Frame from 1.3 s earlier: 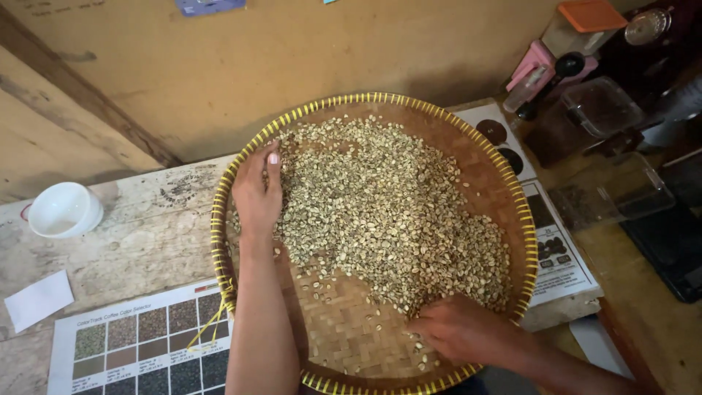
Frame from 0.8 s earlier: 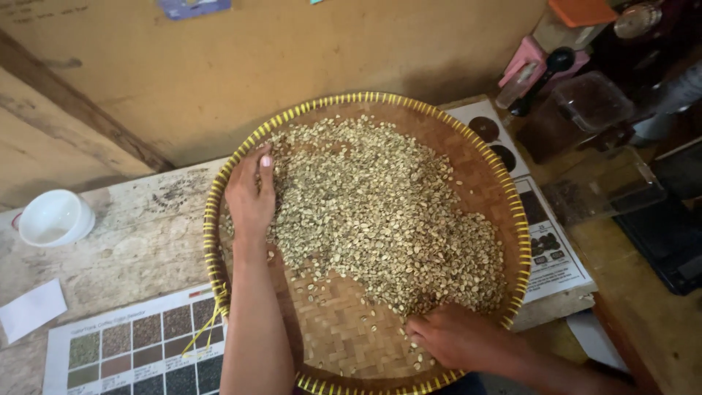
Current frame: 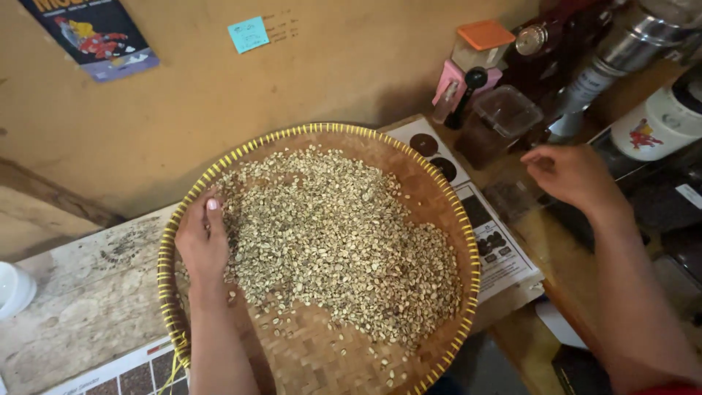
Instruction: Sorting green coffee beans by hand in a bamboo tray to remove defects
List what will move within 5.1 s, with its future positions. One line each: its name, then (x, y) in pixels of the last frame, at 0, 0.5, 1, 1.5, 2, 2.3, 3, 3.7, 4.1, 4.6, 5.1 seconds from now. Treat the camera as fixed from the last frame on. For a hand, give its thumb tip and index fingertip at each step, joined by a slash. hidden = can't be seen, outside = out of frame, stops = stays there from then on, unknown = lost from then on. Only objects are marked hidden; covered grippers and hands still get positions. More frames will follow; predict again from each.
pile of green coffee beans: (329, 241) (327, 237) (320, 227) (337, 219) (333, 224) (336, 225) (345, 235) (337, 231) (337, 228) stops
left hand: (211, 204)/(214, 192) (133, 225)/(141, 204) (107, 235)/(123, 205) (104, 242)/(118, 209) (107, 238)/(121, 206) (104, 242)/(116, 210) (118, 235)/(132, 204) (161, 218)/(171, 196) (170, 214)/(178, 196) (164, 213)/(173, 193) (165, 213)/(173, 192)
right hand: (531, 169)/(521, 165) (301, 394)/(265, 372) (243, 319)/(232, 300) (204, 265)/(198, 227) (240, 270)/(237, 252) (212, 319)/(186, 294) (265, 223)/(274, 196) (293, 290)/(286, 294) (285, 282)/(284, 283) (289, 284)/(282, 289) (281, 278)/(273, 279)

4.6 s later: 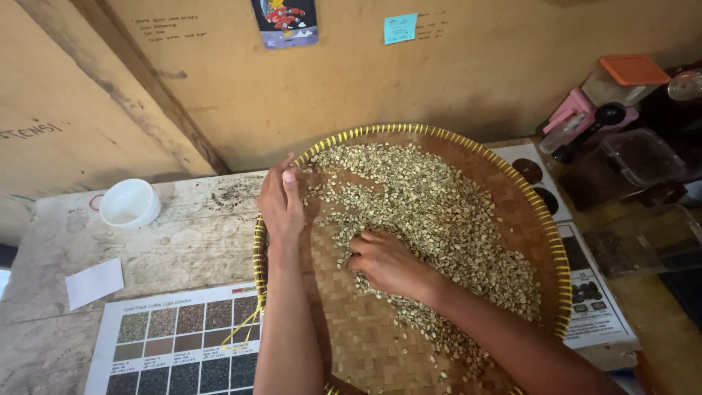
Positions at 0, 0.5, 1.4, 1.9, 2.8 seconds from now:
right hand: (366, 270)/(358, 273) (364, 262)/(356, 261) (370, 264)/(362, 258) (357, 230)/(354, 229) (361, 223)/(357, 225)

